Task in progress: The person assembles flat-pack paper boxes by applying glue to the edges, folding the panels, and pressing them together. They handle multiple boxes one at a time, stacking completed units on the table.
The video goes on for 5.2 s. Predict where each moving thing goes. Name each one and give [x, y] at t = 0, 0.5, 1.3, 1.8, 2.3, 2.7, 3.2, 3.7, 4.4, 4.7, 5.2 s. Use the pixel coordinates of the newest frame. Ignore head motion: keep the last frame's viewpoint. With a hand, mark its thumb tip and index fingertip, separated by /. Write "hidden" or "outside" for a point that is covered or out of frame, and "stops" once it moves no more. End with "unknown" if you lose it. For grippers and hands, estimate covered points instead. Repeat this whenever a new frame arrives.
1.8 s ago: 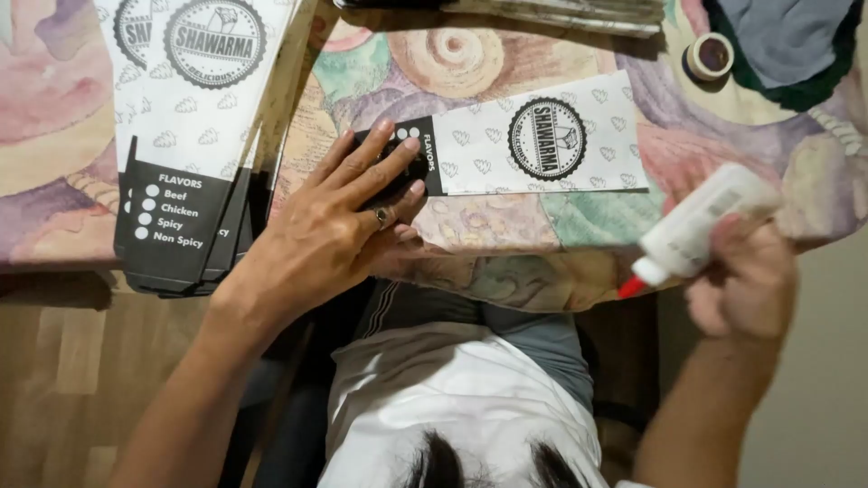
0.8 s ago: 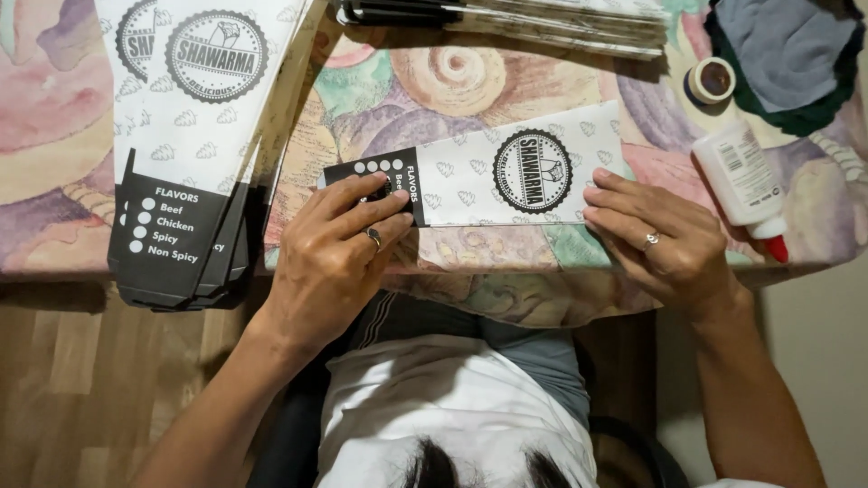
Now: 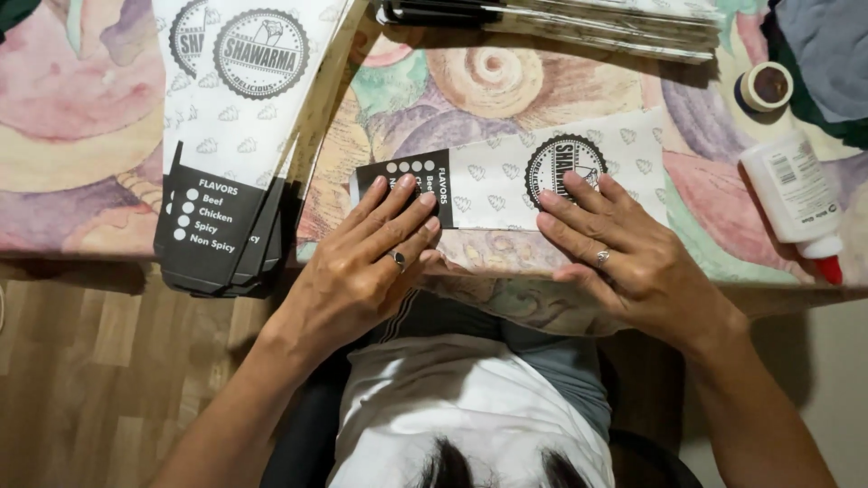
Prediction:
white glue bottle with red tip: [793, 197] [793, 197] [793, 197] [793, 197] [793, 197] [793, 197] [793, 197] [830, 202] [822, 245] [763, 237] [520, 219]
black and white shawarma sleeve: [515, 176] [519, 175] [516, 184] [519, 186] [565, 13] outside outside outside hidden hidden hidden
black and white shawarma sleeve: [244, 122] [244, 122] [244, 122] [244, 122] [533, 162] [542, 192] [548, 190] [545, 192] [560, 191] [555, 183] [545, 168]
left hand: [438, 256]/[442, 223] [445, 240]/[440, 226] [490, 212]/[457, 144] [472, 229]/[370, 147] [392, 249]/[408, 235] [187, 99]/[193, 57] [451, 239]/[464, 218] [449, 281]/[460, 218] [434, 178]/[426, 183] [431, 166]/[420, 176] [426, 149]/[411, 171]
right hand: [554, 269]/[540, 220] [560, 250]/[547, 223] [582, 221]/[601, 109] [603, 170]/[653, 97] [631, 30]/[636, 18] [599, 248]/[595, 215] [636, 247]/[631, 233] [796, 206]/[825, 193] [798, 254]/outside [743, 252]/outside [498, 241]/[539, 212]

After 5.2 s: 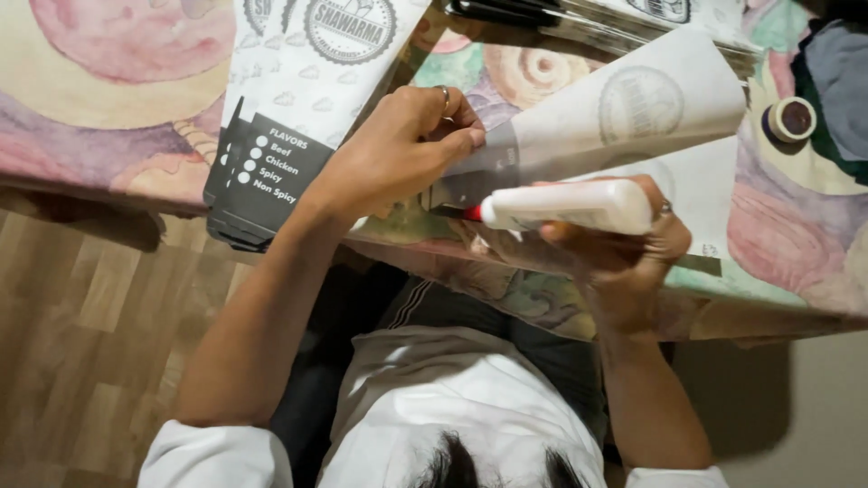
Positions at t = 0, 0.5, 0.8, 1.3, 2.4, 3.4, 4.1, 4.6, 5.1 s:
white glue bottle with red tip: [563, 207] [574, 275] [692, 300] [801, 236] [802, 228] [797, 256] [580, 189] [557, 250] [842, 261]
black and white shawarma sleeve: [590, 163] [597, 186] [590, 181] [573, 198] outside stops
black and white shawarma sleeve: [315, 92] [315, 92] [315, 92] [315, 92] [574, 172] [585, 176] [593, 151] [586, 175] [586, 186]
left hand: [480, 132]/[460, 153] [478, 230]/[519, 188] [489, 257]/[512, 205] [467, 238]/[469, 231] [475, 197]/[505, 177] [492, 127]/[479, 138] [494, 119]/[459, 130] [480, 206]/[484, 194] [490, 246]/[496, 216]
right hand: [538, 227]/[580, 204] [581, 288]/[560, 209] [693, 316]/[695, 289] [808, 206]/[860, 165] [801, 243]/[867, 197] [773, 264]/outside [555, 216]/[641, 183] [557, 265]/[541, 194] [828, 252]/[828, 242]

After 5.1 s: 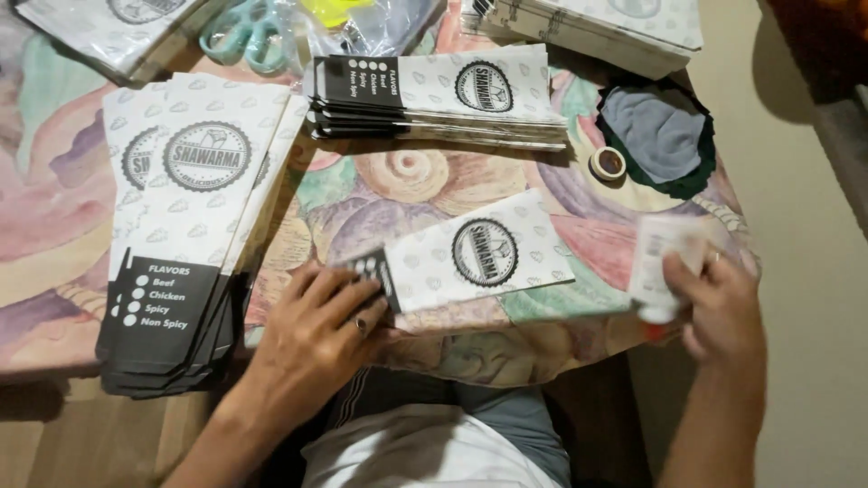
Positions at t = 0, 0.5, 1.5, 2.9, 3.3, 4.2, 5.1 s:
white glue bottle with red tip: [665, 268] [668, 246] [640, 229] [617, 262] [469, 264] [641, 283] [660, 252]
black and white shawarma sleeve: [454, 258] [440, 85] [438, 100] [438, 100] [438, 100] [438, 100] hidden
black and white shawarma sleeve: [193, 217] [223, 186] [461, 245] [474, 243] [472, 225] [463, 249] [445, 108]
black and white shawarma sleeve: hidden hidden [201, 224] [201, 224] [201, 224] [201, 224] [217, 235]
left hand: [393, 326]/[389, 299] [130, 274]/[85, 249] [398, 292]/[410, 264] [393, 231]/[387, 227] [389, 223]/[391, 219] [419, 355]/[410, 284] [180, 281]/[149, 264]
right hand: [666, 259]/[666, 249] [520, 125]/[510, 96] [654, 247]/[668, 196] [613, 273]/[691, 243] [477, 288]/[548, 244] [670, 271]/[633, 251] [500, 135]/[496, 126]

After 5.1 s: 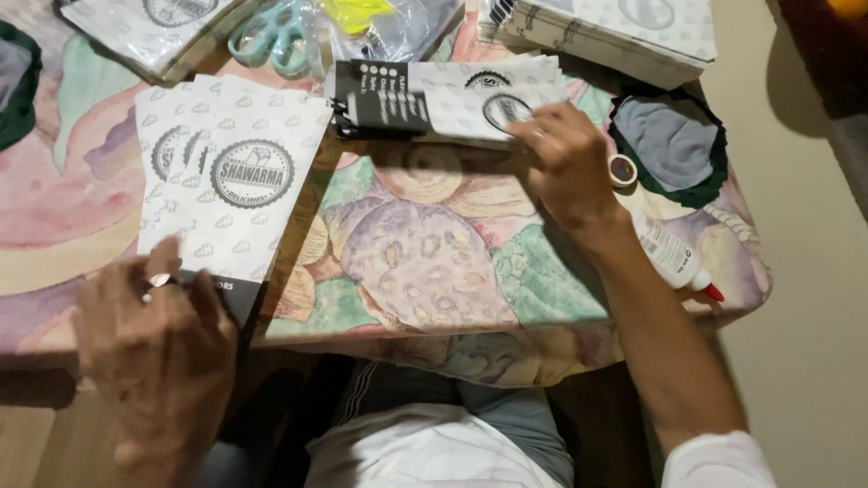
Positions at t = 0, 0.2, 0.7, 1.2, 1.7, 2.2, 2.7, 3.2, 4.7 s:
white glue bottle with red tip: [670, 252] [670, 252] [697, 237] [720, 224] [630, 243] [657, 241] [468, 252] [471, 311] [676, 253]
black and white shawarma sleeve: [237, 224] [477, 180] [473, 202] [475, 232] [481, 229] [484, 226] [482, 211] [481, 232] [469, 113]
black and white shawarma sleeve: hidden [236, 220] [236, 220] [236, 220] [236, 220] [236, 220] [236, 220] [236, 220] [467, 187]
left hand: [202, 266]/[174, 248] [288, 260]/[294, 233] [386, 235]/[428, 211] [412, 259]/[422, 247] [397, 239]/[411, 231] [383, 229]/[378, 237] [406, 218]/[402, 223] [434, 283]/[430, 260] [338, 268]/[336, 250]
right hand: [511, 136]/[507, 128] [535, 191]/[521, 182] [609, 192]/[597, 183] [726, 231]/[759, 212] [621, 253]/[670, 238] [648, 246]/[702, 227] [461, 266]/[500, 240] [482, 320]/[469, 253] [567, 233]/[534, 214]

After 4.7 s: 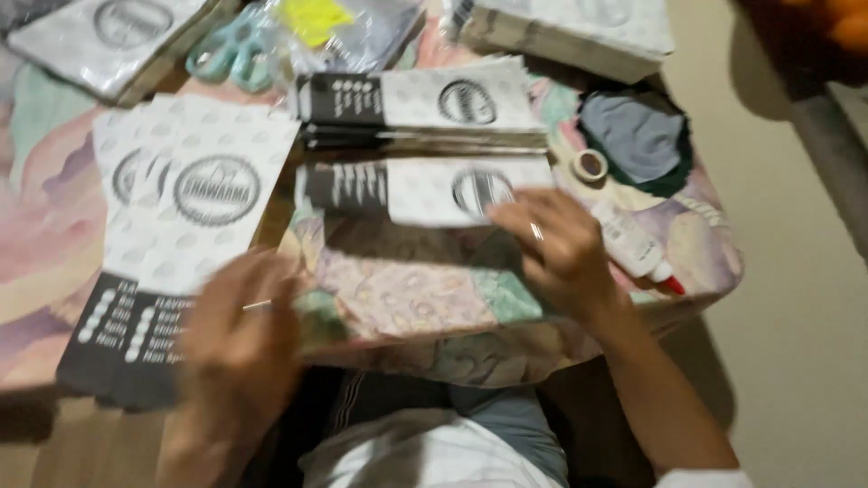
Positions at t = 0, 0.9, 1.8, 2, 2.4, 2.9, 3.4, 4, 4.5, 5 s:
white glue bottle with red tip: [632, 244] [683, 229] [599, 232] [514, 252] [401, 274] [595, 217] stops
black and white shawarma sleeve: [431, 191] [443, 238] [441, 237] [446, 232] [446, 227] [436, 244] [434, 241] [432, 238] [435, 246] [444, 284]
left hand: [298, 281]/[293, 264] [397, 289]/[396, 273] [380, 235]/[353, 256] [378, 235]/[374, 244] [379, 237]/[378, 239] [450, 349]/[420, 268] [386, 345]/[355, 275] [423, 272]/[417, 274] [422, 293]/[422, 290] [396, 308]/[403, 294]
right hand: [528, 230]/[494, 213] [672, 235]/[742, 214] [590, 247]/[654, 213] [508, 267]/[576, 233] [402, 315]/[411, 276] [613, 215]/[638, 183] [511, 316]/[529, 238] [520, 273]/[526, 240] [484, 271]/[488, 250] [549, 281]/[521, 264]

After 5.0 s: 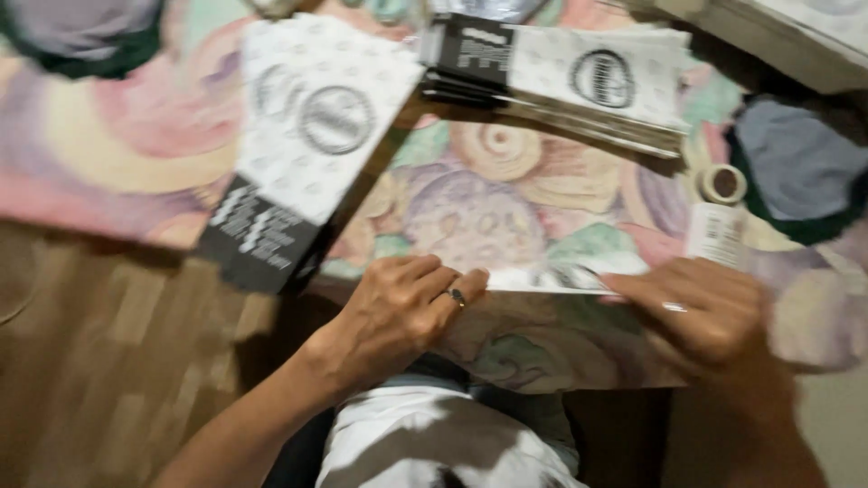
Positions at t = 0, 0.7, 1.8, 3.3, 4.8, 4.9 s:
white glue bottle with red tip: [713, 239] [713, 239] [713, 239] [568, 252] [723, 280] [724, 272]
black and white shawarma sleeve: [522, 278] [563, 67] stops
black and white shawarma sleeve: [309, 163] [273, 48] [523, 223] [540, 201] [525, 220] [524, 250]
left hand: [471, 288]/[481, 277] [215, 104]/[208, 145] [489, 253]/[488, 228] [464, 177]/[458, 186] [501, 322]/[508, 238] [478, 292]/[505, 251]
right hand: [630, 311]/[608, 284] [620, 137]/[616, 85] [706, 278]/[759, 233] [570, 271]/[611, 255] [731, 274]/[737, 262] [721, 266]/[741, 243]

